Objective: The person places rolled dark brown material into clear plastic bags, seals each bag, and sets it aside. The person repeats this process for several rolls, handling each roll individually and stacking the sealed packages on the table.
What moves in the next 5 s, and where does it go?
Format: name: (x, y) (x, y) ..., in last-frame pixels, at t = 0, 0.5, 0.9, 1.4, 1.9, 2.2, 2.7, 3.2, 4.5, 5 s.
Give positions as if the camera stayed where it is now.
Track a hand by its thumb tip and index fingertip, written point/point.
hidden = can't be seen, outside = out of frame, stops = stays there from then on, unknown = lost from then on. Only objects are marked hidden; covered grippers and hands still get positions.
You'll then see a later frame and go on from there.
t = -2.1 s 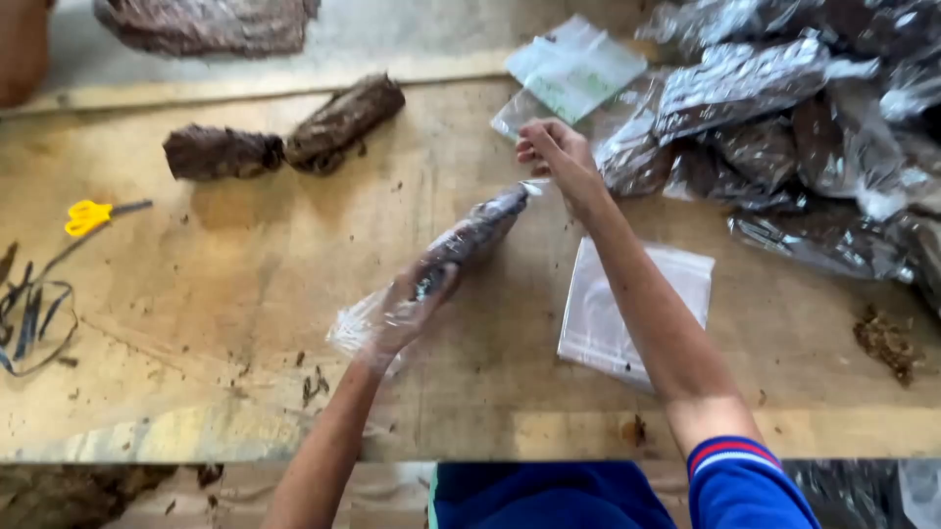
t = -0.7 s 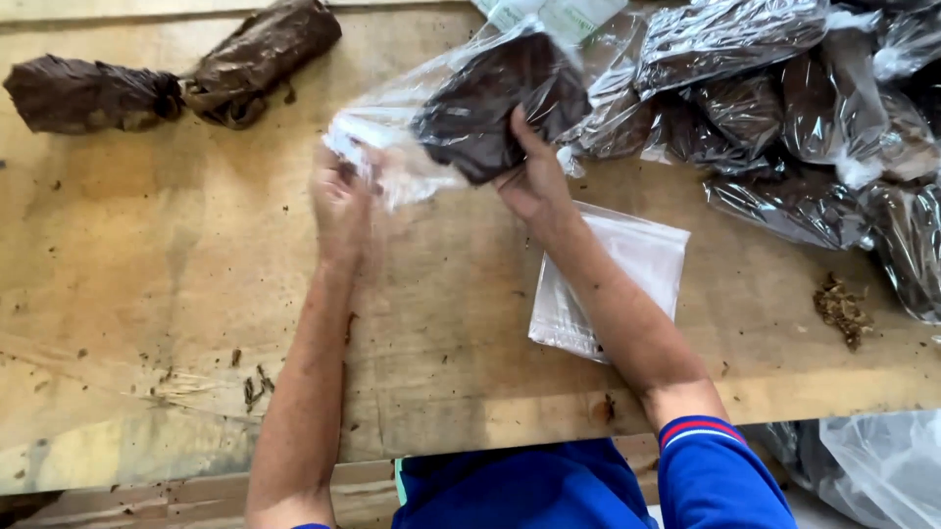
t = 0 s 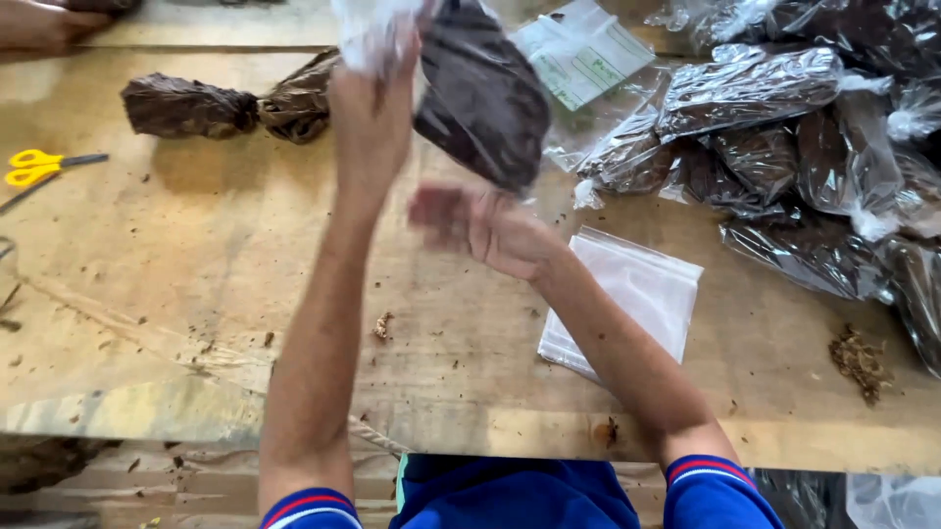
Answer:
brown leaf roll in clear bag: (478, 96) (376, 182) (489, 222) (521, 291) (485, 228) (490, 224) (492, 230) (569, 286) (500, 444) (569, 483)
left hand: (404, 33)/(424, 95) (347, 85)/(365, 74) (474, 143)/(461, 162) (557, 196)/(548, 197) (553, 248)/(525, 184) (550, 252)/(527, 191) (548, 224)/(493, 155) (610, 220)/(628, 197) (492, 212)/(510, 214) (544, 358)/(617, 357)
right hand: (483, 205)/(417, 194) (503, 195)/(494, 140) (515, 159)/(517, 150) (509, 280)/(483, 210) (522, 160)/(514, 167) (539, 159)/(526, 159) (573, 148)/(547, 146) (717, 256)/(556, 75) (505, 349)/(515, 383) (537, 434)/(498, 443)

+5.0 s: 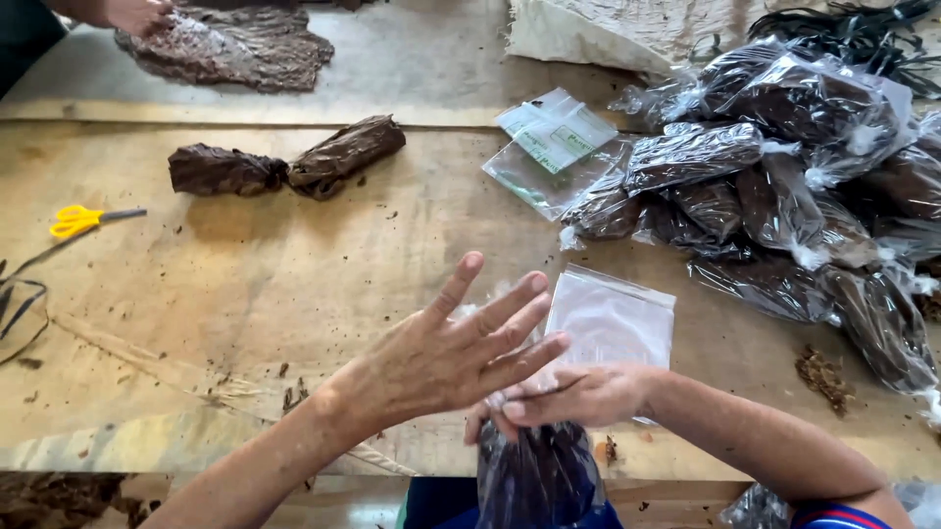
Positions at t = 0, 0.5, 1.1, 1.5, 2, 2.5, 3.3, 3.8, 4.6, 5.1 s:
brown leaf roll in clear bag: (537, 463) (530, 454) (546, 386) (545, 361) (512, 212) (488, 412) (462, 273) (466, 233) (474, 222) (464, 244)
left hand: (511, 353)/(567, 339) (509, 404)/(474, 376) (470, 333)/(459, 373) (470, 278)/(462, 323) (480, 331)/(493, 352) (496, 318)/(494, 317) (480, 221)/(478, 210) (480, 225)/(483, 215) (478, 223)/(480, 216) (459, 212)/(458, 205)
right hand: (506, 414)/(474, 438) (516, 439)/(479, 427) (527, 357)/(523, 337) (507, 330)/(543, 322) (494, 264)/(489, 238) (508, 340)/(492, 347) (494, 210)/(482, 201) (488, 213)/(482, 205) (492, 221)/(484, 224) (475, 212)/(485, 189)

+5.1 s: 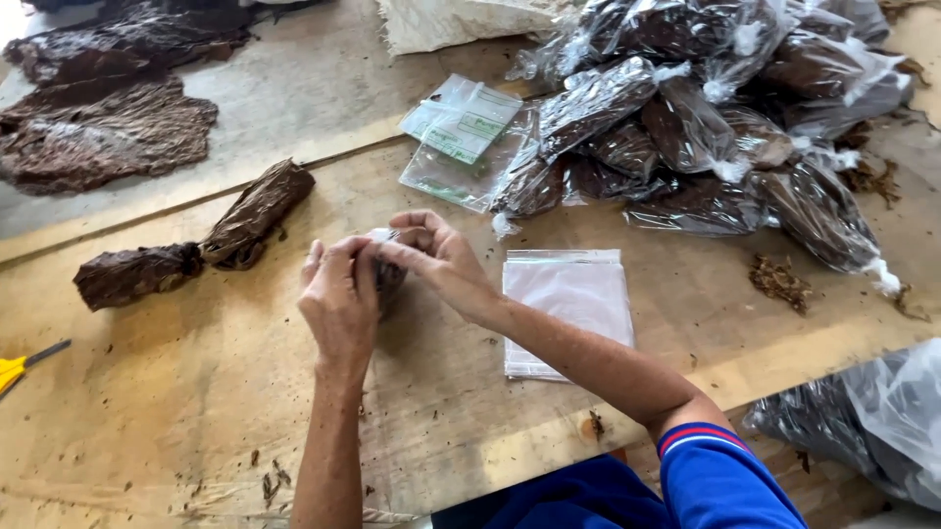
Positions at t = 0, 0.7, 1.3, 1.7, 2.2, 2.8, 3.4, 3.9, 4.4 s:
brown leaf roll in clear bag: (385, 279) (403, 322) (560, 37) hidden hidden hidden hidden hidden hidden
clear packet with green print: (456, 172) (456, 172) (456, 172) (456, 172) (456, 172) (425, 178) (419, 144) (478, 66) (464, 91)
white bag packet with green label: (460, 118) (460, 118) (460, 118) (460, 118) (460, 118) (456, 114) (438, 115) (444, 128) (444, 128)
left hand: (370, 248)/(367, 242) (323, 246)/(319, 246) (352, 280)/(330, 255) (346, 281)/(330, 253) (366, 294)/(365, 284) (357, 287)/(354, 274) (365, 301)/(361, 286) stops
right hand: (383, 246)/(389, 217) (374, 302)/(385, 273) (592, 24)/(637, 23) (499, 154)/(517, 136) (431, 217)/(435, 189) (422, 225)/(419, 219) (457, 101)/(458, 97) (534, 77)/(570, 55) (594, 347)/(561, 311)

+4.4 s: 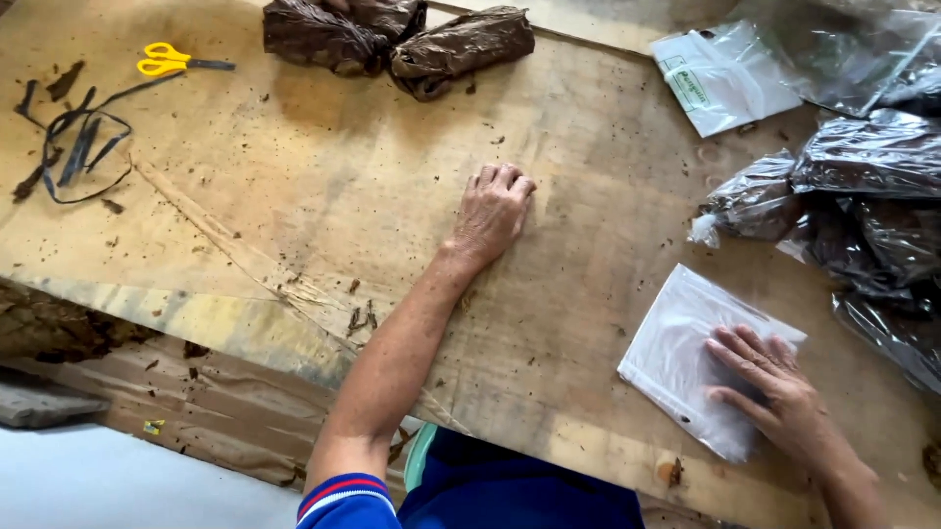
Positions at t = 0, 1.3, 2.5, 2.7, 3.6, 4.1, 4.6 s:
clear plastic bag: (710, 360) (831, 202) (624, 166) (623, 157) (597, 111) (706, 191) (871, 304)
clear plastic bag: hidden hidden hidden hidden (916, 143) outside outside
left hand: (524, 196)/(529, 185) (643, 384)/(668, 347) (516, 164)/(511, 185) (535, 175)/(518, 183) (469, 143)/(463, 151) (686, 303)/(680, 296) (725, 330)/(741, 280)
right hand: (719, 397)/(710, 343) (905, 119)/(892, 139) (768, 110)/(772, 99) (775, 79)/(804, 83) outside outside outside

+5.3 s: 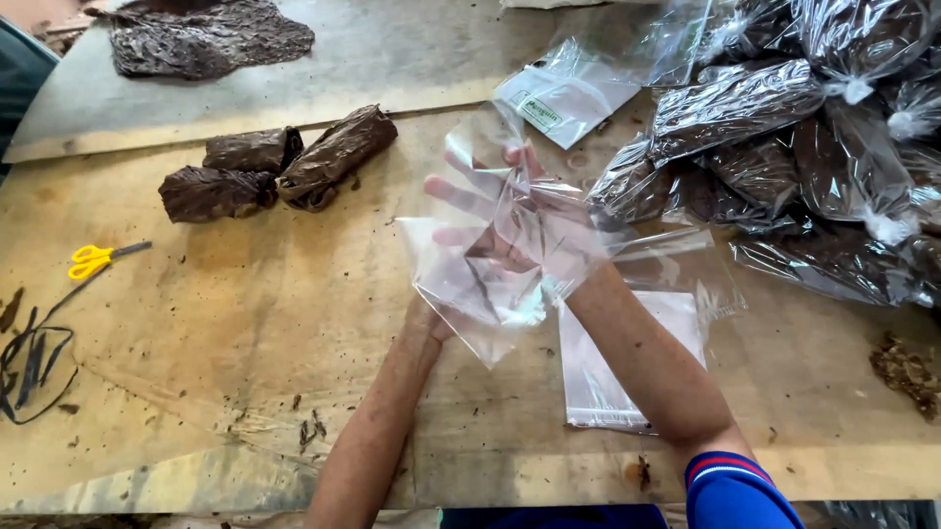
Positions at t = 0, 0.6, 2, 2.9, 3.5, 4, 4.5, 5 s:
clear plastic bag: (497, 250) (409, 242) (428, 248) (445, 242) (401, 232) (382, 227) (429, 211) (420, 213)
left hand: (426, 244)/(454, 235) (321, 230)/(320, 241) (324, 236)/(326, 245) (328, 242)/(337, 252) (398, 223)/(385, 226) (463, 221)/(457, 223) (422, 226)/(421, 237) (413, 216)/(412, 217)
right hand: (529, 150)/(520, 154) (518, 165)/(488, 192) (502, 189)/(507, 194) (531, 180)/(538, 190) (489, 210)/(501, 211) (462, 219)/(467, 219) (483, 201)/(480, 211) (444, 234)/(453, 232)

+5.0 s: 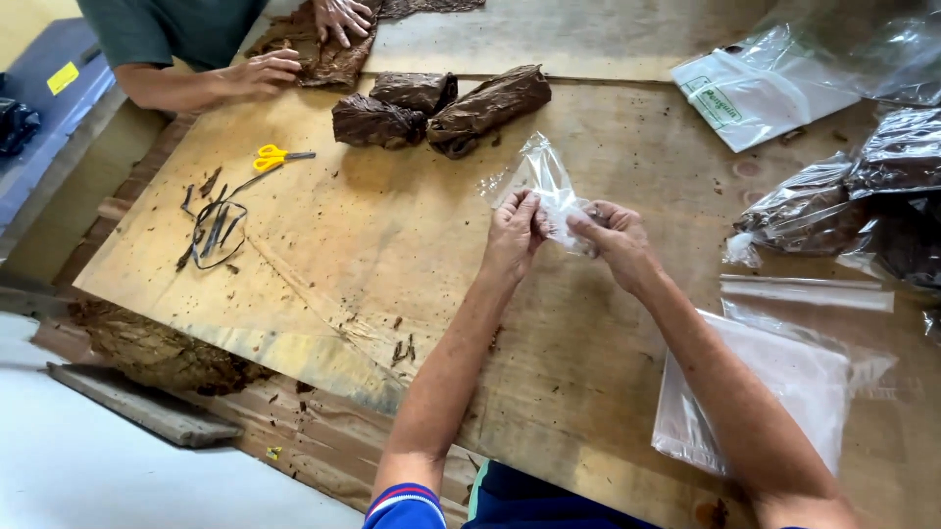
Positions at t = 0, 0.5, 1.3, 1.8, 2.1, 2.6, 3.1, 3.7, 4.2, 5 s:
large brown leaf roll: (490, 109) (490, 109) (490, 109) (500, 99) (512, 117) (520, 169) (553, 184) (593, 236) (593, 262) (578, 214)
clear plastic bag: (547, 191) (578, 199) (583, 191) (682, 145) (690, 152) (679, 164) (669, 166) (675, 135) (612, 116) (594, 57)
left hand: (538, 192)/(537, 193) (581, 221)/(571, 209) (559, 192)/(567, 202) (456, 146)/(469, 107) (484, 163)/(497, 149) (510, 159)/(485, 161) (569, 180)/(551, 173) (605, 246)/(610, 187) (618, 254)/(621, 199) (586, 197)/(565, 155)
right hand: (566, 219)/(575, 219) (606, 207)/(608, 214) (596, 207)/(619, 183) (714, 148)/(716, 151) (728, 152)/(732, 155) (676, 161)/(717, 158) (669, 176)/(685, 166) (667, 146)/(665, 148) (632, 179)/(630, 158) (613, 187)/(604, 171)

